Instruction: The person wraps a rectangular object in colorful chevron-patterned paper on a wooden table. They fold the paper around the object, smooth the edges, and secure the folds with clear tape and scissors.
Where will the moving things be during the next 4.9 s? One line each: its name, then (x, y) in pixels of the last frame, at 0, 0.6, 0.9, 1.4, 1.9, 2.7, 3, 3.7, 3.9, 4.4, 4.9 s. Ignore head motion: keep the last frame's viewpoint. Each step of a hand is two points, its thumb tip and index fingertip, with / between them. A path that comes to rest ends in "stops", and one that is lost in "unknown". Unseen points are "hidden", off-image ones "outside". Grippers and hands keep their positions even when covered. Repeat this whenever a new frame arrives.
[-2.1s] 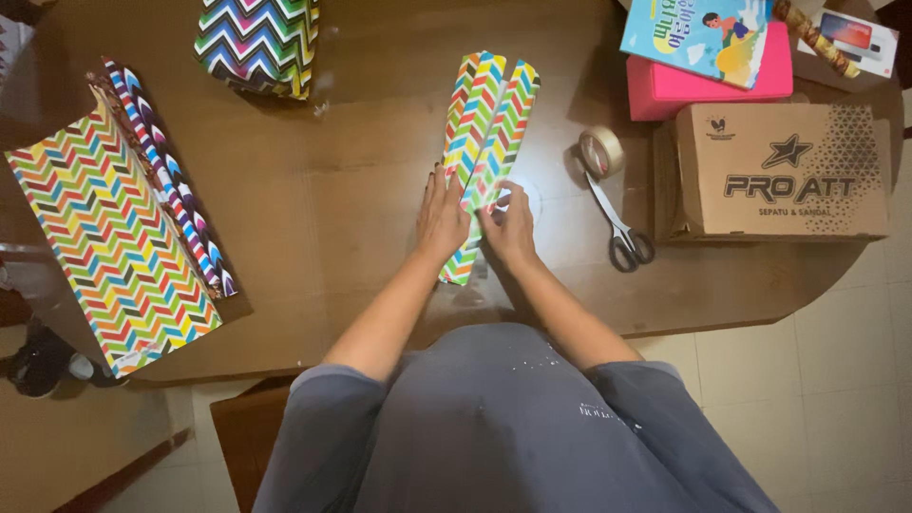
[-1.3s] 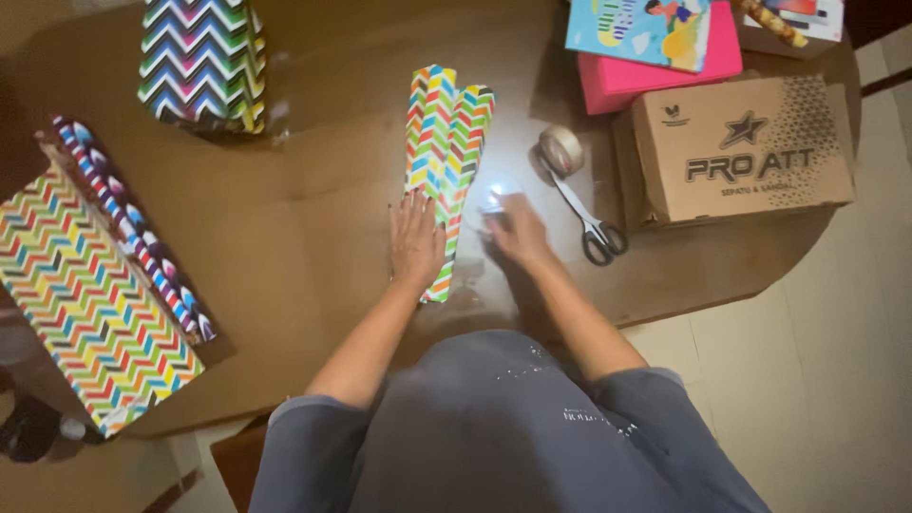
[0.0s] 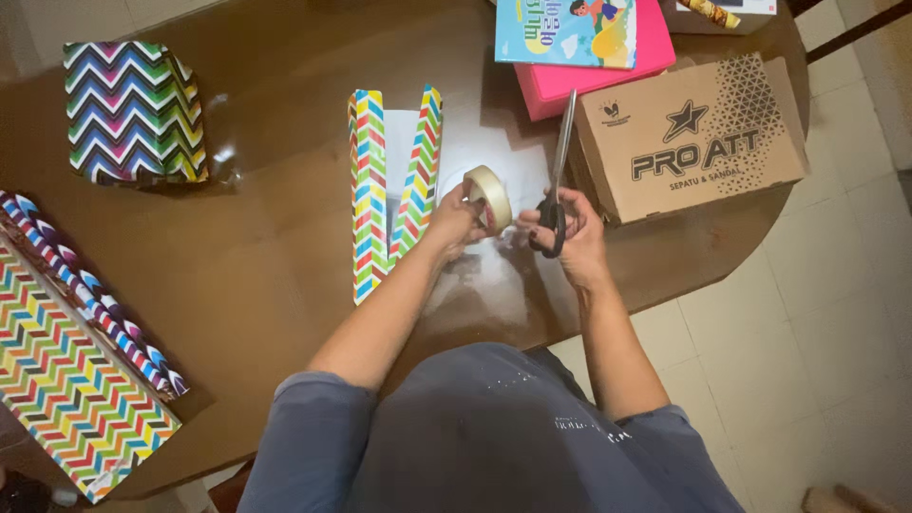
roll of clear tape: (486, 200) (483, 201) (480, 199) (489, 197) (462, 187) (467, 206) (472, 211) (501, 248) (501, 252) (505, 255) (483, 277)
black-handled scissors: (556, 188) (524, 224) (520, 252) (491, 338) stops
left hand: (484, 202)/(485, 182) (491, 211)/(507, 217) (487, 217)/(502, 222) (495, 221)/(480, 209) (464, 205)/(464, 192) (479, 210)/(480, 195) (484, 230)/(474, 198) (489, 250)/(489, 241) (493, 254)/(483, 252) (484, 269)/(488, 269) (491, 270)/(494, 280)
right hand: (533, 230)/(551, 192) (535, 245)/(539, 220) (526, 213)/(524, 207) (515, 182)/(496, 194) (492, 218)/(477, 194) (482, 242)/(478, 231) (498, 235)/(493, 225) (527, 224)/(510, 233) (521, 231)/(506, 243) (540, 197)/(522, 176) (495, 239)/(477, 220)

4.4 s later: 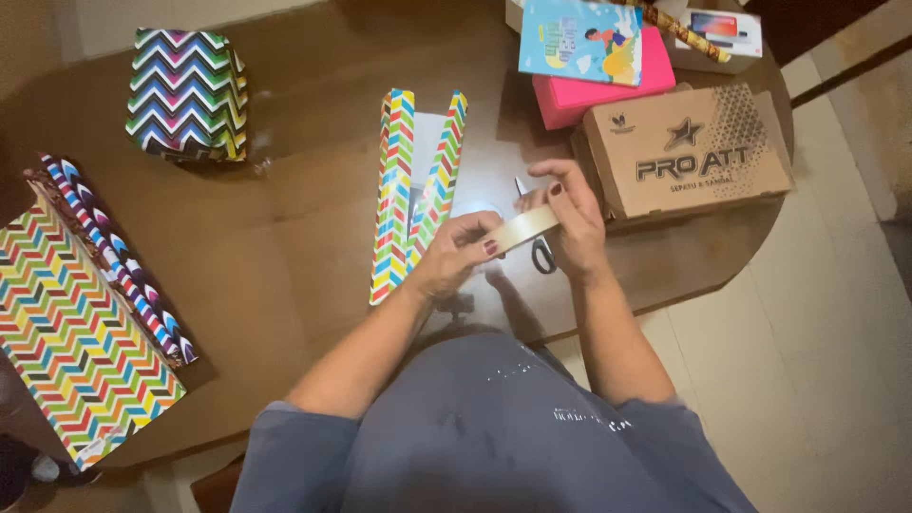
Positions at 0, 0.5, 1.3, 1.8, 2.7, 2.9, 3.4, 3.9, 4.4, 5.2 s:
roll of clear tape: (519, 229) (497, 249) (524, 241) (501, 254) (510, 244) (517, 241) (506, 192) (496, 192) stops
left hand: (497, 245)/(500, 248) (502, 250)/(504, 261) (494, 258)/(504, 267) (501, 262)/(497, 273) (488, 258)/(498, 262) (488, 258)/(510, 260) (510, 202)/(519, 197) (488, 201)/(503, 209) (494, 204)/(508, 200) (491, 207)/(498, 219)
right hand: (551, 182)/(536, 164) (509, 218)/(494, 199) (556, 188)/(535, 180) (517, 220)/(503, 206) (537, 197)/(527, 185) (553, 195)/(545, 184) (532, 212)/(540, 195) (494, 233)/(503, 227) (494, 231)/(506, 215) (490, 238)/(495, 230)

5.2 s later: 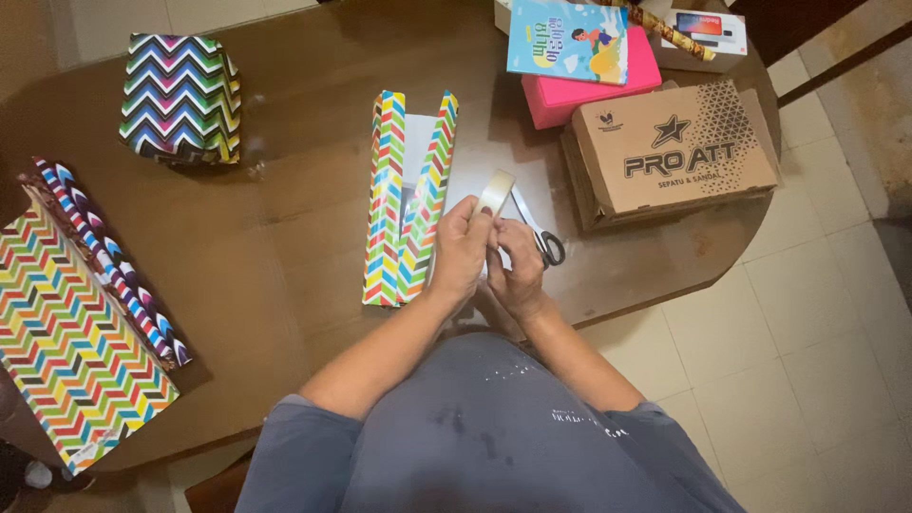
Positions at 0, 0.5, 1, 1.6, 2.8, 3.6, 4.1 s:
roll of clear tape: (493, 201) (479, 189) (482, 196) (497, 233) (523, 265) (493, 223) (497, 224)
left hand: (490, 210)/(497, 223) (476, 208)/(499, 197) (491, 227)/(497, 217) (479, 261)/(485, 236) (511, 263)/(510, 249) (477, 223)/(469, 204) (478, 235)/(475, 220)
right hand: (489, 241)/(494, 233) (518, 215)/(528, 195) (509, 211)/(518, 204) (546, 205)/(545, 212) (679, 234)/(673, 233) (600, 219)/(597, 221) (637, 186)/(638, 188)

